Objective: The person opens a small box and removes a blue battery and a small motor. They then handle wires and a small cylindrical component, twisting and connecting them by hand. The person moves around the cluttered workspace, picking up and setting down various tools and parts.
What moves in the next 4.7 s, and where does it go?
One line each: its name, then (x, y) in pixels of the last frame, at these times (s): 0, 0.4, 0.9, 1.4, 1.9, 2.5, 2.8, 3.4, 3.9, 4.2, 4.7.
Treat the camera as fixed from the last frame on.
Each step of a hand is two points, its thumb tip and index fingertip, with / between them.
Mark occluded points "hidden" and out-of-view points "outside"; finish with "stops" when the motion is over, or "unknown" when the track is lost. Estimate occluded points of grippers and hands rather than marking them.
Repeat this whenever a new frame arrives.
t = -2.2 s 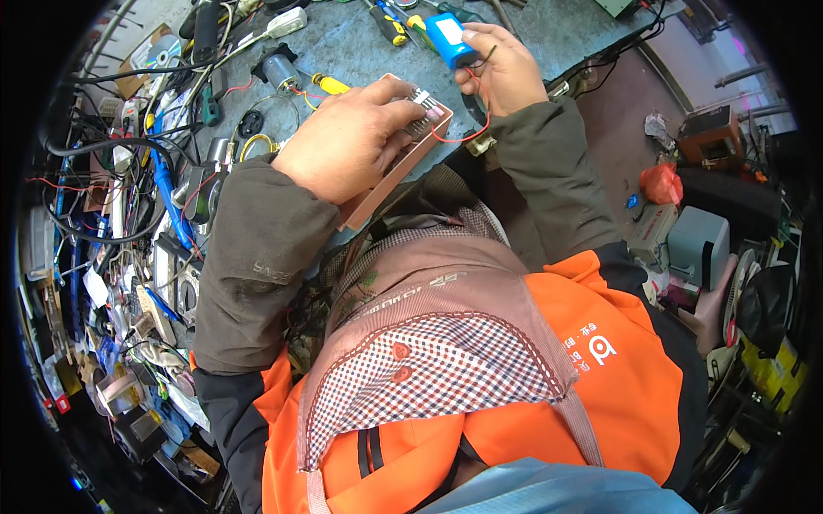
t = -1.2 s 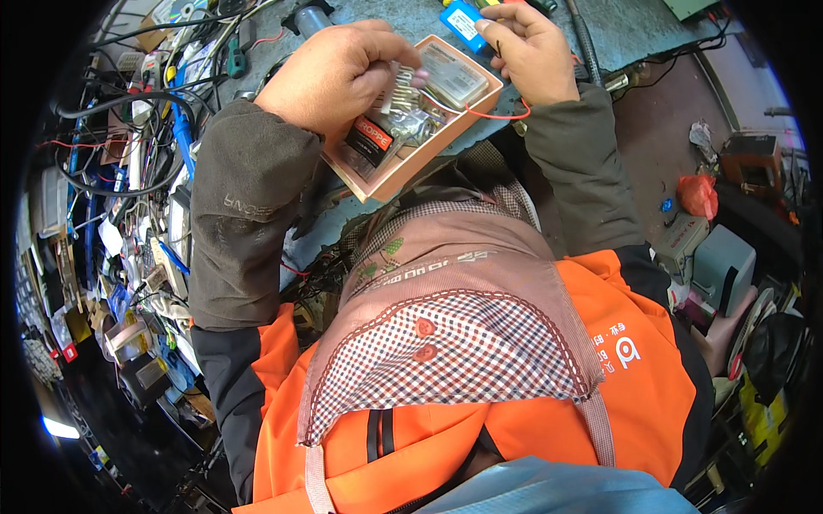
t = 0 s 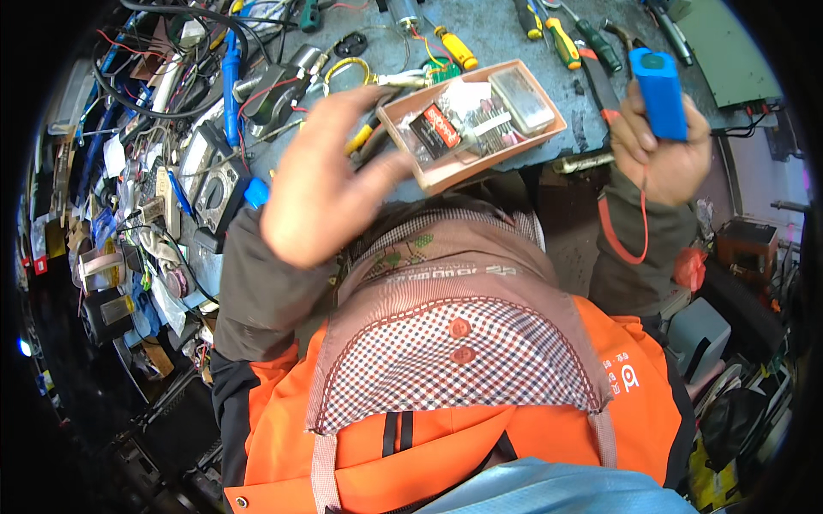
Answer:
pink rectangular parts box: (471, 125) (477, 124) (335, 67) (112, 159) (149, 92) (158, 73) (152, 86) hidden hidden hidden hidden
blue battery pack with red and black leads: (660, 94) (587, 83) (601, 95) (596, 95) (599, 96) (602, 100) (596, 93) (604, 92) (573, 92) (566, 96) (571, 104)
set of rotary grinding bits: (486, 126) (489, 122) (345, 70) hidden hidden hidden hidden hidden hidden hidden hidden
left hand: (409, 162)/(388, 96) (429, 123)/(409, 118) (253, 135)/(258, 110) (99, 194)/(108, 187) (131, 107)/(142, 105) (144, 79)/(154, 75) (126, 90)/(136, 86) (117, 111)/(127, 104) (131, 101)/(140, 94) (128, 98)/(136, 90) (130, 95)/(136, 85)
right hand: (686, 100)/(652, 89) (615, 81)/(581, 66) (619, 93)/(594, 86) (619, 95)/(588, 75) (619, 98)/(599, 76) (623, 104)/(604, 80) (621, 96)/(597, 73) (632, 98)/(604, 83) (604, 94)/(584, 74) (592, 97)/(576, 76) (596, 102)/(581, 82)

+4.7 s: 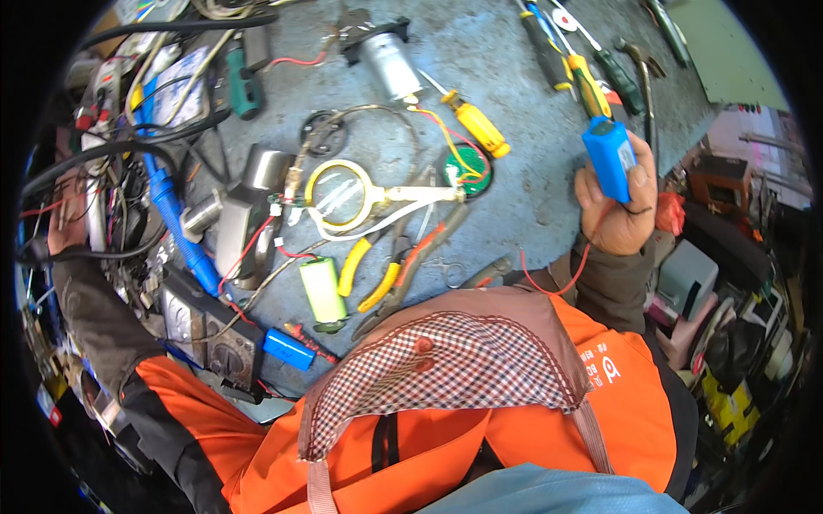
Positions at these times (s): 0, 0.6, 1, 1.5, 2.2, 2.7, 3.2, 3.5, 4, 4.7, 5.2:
blue battery pack with red and black leads: (610, 159) (612, 142) (602, 135) (606, 175) (76, 421) (65, 251) hidden hidden hidden hidden hidden
left hand: (62, 204)/(64, 189) (65, 199)/(70, 186) (73, 251)/(80, 244) (270, 464)/(183, 402) (71, 431)/(76, 407) (60, 233)/(71, 231) (54, 206)/(50, 200) (61, 209)/(60, 204) (61, 389)/(57, 372) (303, 361)/(290, 358) (299, 359)/(285, 353)
right hand: (640, 167)/(616, 128) (638, 150)/(614, 115) (630, 140)/(603, 105) (646, 187)/(598, 131) (531, 197)/(517, 176) (534, 221)/(530, 209) (537, 229)/(532, 217) (534, 230)/(530, 219) (544, 229)/(549, 217) (527, 211)/(527, 196) (522, 225)/(521, 210)

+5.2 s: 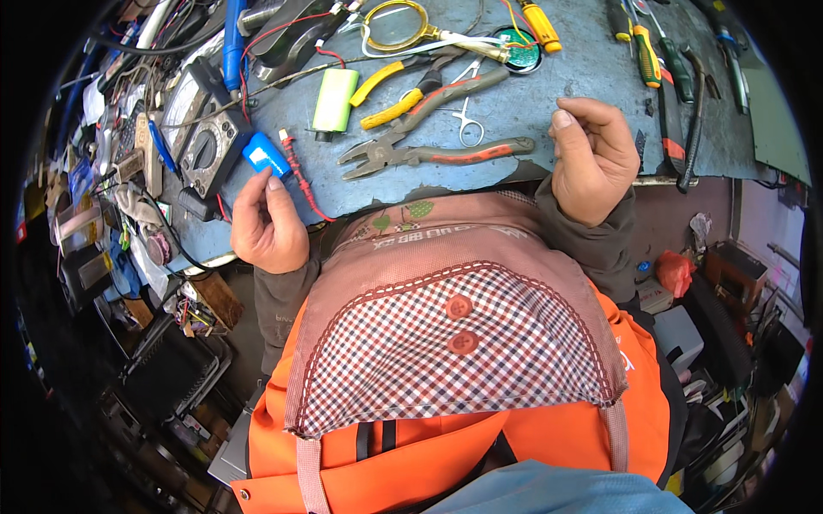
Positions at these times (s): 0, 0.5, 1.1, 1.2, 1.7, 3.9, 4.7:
left hand: (272, 181)/(263, 167) (272, 181)/(264, 169) (274, 178)/(267, 165) (273, 177)/(266, 165) (292, 170)/(284, 159) (99, 107)/(102, 108) (280, 4)/outside
right hand: (557, 117)/(561, 101) (552, 119)/(557, 103) (493, 119)/(493, 104) (475, 118)/(476, 103) (477, 113)/(480, 110) (556, 142)/(569, 130) (573, 31)/(580, 29)

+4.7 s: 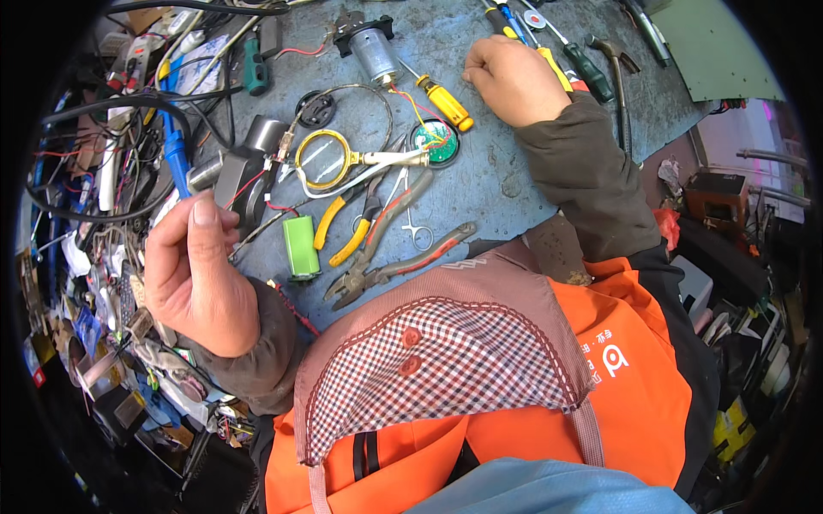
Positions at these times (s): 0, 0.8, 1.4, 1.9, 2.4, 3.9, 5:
left hand: (195, 211)/(196, 197) (364, 208)/(360, 181) (342, 184)/(343, 175) (351, 181)/(353, 171) (351, 182)/(345, 174) (356, 192)/(353, 184) (345, 183)/(343, 171)
right hand: (469, 72)/(476, 65) (415, 195)/(412, 163) (386, 165)/(365, 144) (376, 167)/(362, 163) (376, 173)/(370, 158) (376, 181)/(378, 170) (368, 174)/(356, 145)

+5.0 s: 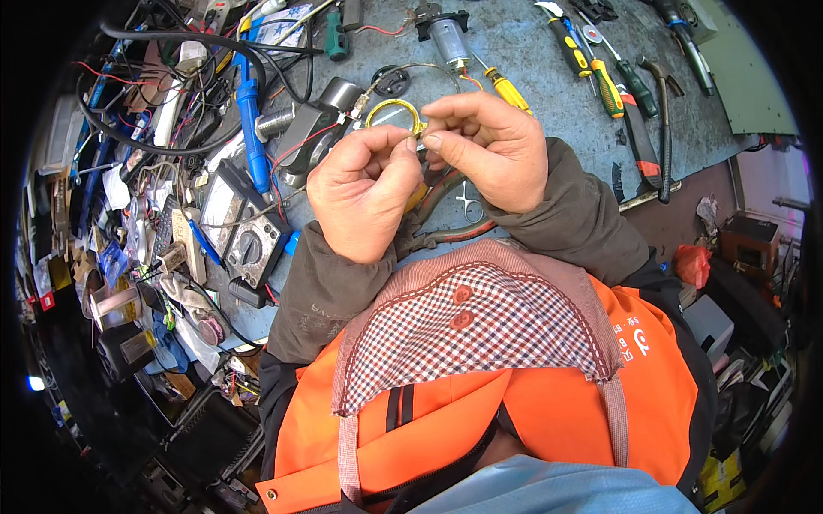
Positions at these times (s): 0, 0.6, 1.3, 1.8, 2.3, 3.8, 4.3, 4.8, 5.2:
left hand: (408, 147)/(408, 137) (418, 158)/(413, 147) (422, 161)/(416, 148) (407, 148)/(406, 139) (415, 153)/(416, 142) (413, 149)/(412, 140) (415, 150)/(417, 140) (421, 153)/(426, 143) (418, 151)/(425, 141)
right hand: (431, 142)/(424, 115) (439, 151)/(443, 138) (439, 152)/(445, 141) (434, 139)/(419, 124) (438, 134)/(426, 135) (438, 129)/(420, 133) (440, 124)/(423, 133) (445, 124)/(432, 137) (446, 123)/(431, 139)

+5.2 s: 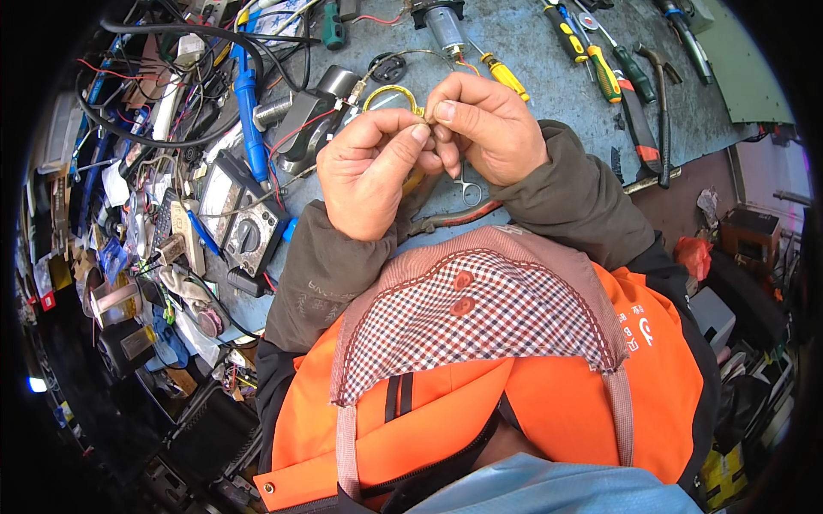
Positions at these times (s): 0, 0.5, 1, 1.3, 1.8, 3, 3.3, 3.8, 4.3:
small thin metal component: (428, 122) (419, 124) (424, 125) (423, 125) (423, 122) (455, 74) (434, 101) (402, 152) (398, 219)
red test probe with brass tip: hidden hidden hidden hidden hidden (332, 243) (332, 243) (332, 235) (391, 232)
left hand: (415, 133)/(422, 123) (407, 129)/(407, 118) (411, 133)/(410, 123) (411, 134)/(411, 124) (409, 133)/(419, 124) (303, 152)/(298, 129) (335, 227)/(311, 212) (346, 243)/(338, 230) (389, 248)/(385, 226)
right hand: (442, 104)/(428, 121) (430, 118)/(411, 110) (435, 126)/(429, 110) (434, 127)/(433, 115) (432, 131)/(435, 118) (460, 89)/(451, 80) (442, 100)/(432, 91) (416, 153)/(409, 150) (408, 216)/(408, 213)

